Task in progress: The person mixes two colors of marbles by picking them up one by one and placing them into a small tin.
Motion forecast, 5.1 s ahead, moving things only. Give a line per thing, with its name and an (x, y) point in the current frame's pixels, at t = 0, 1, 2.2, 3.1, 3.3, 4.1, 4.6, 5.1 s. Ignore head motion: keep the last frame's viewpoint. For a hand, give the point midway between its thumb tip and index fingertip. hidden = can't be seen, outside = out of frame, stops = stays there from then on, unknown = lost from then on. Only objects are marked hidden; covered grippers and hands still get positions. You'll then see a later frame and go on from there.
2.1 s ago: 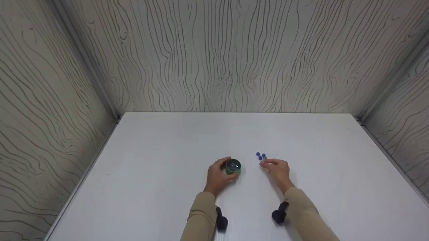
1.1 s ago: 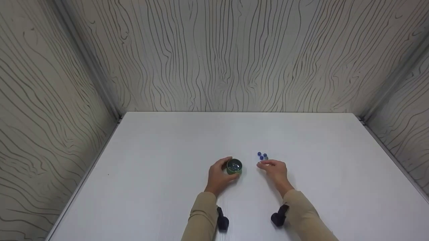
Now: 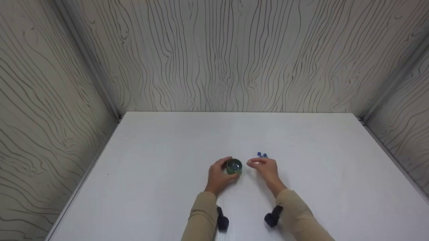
clear glass marble: (249, 161) (242, 162) (238, 164) hidden hidden hidden hidden hidden
right hand: (253, 168) (247, 168) (244, 170) (246, 171) (248, 171) (254, 171) (260, 171) (269, 167)

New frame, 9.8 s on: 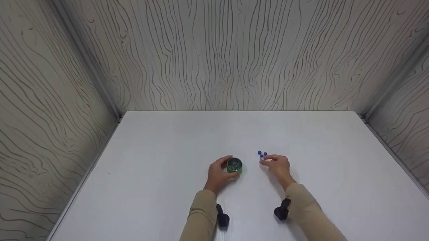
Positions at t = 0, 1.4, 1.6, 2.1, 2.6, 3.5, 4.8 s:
clear glass marble: (261, 159) (246, 164) (245, 163) (243, 163) (241, 162) (237, 163) hidden
right hand: (267, 166) (251, 170) (250, 170) (249, 169) (246, 169) stops

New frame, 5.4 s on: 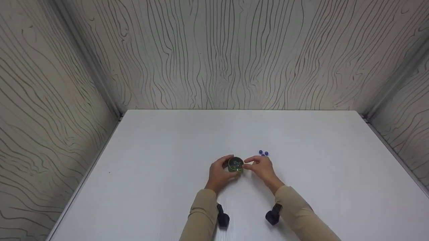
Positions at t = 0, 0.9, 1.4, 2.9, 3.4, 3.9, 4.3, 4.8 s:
right hand: (249, 170) (256, 170) (258, 169) (272, 164) (274, 159) stops

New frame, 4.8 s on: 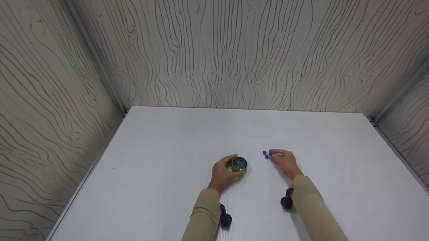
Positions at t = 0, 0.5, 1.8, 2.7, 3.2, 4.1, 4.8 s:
blue glass marble: (267, 157) (267, 157) (266, 158) (257, 162) (248, 167) stops

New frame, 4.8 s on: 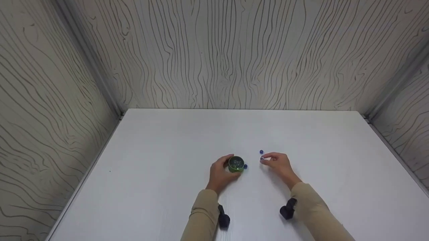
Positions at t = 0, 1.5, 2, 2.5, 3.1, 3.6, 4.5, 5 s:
blue glass marble: (262, 159) (251, 158) (248, 158) (245, 158) (243, 159) (241, 160) (239, 161) hidden
right hand: (267, 165) (256, 164) (252, 164) (250, 165) (247, 166) stops

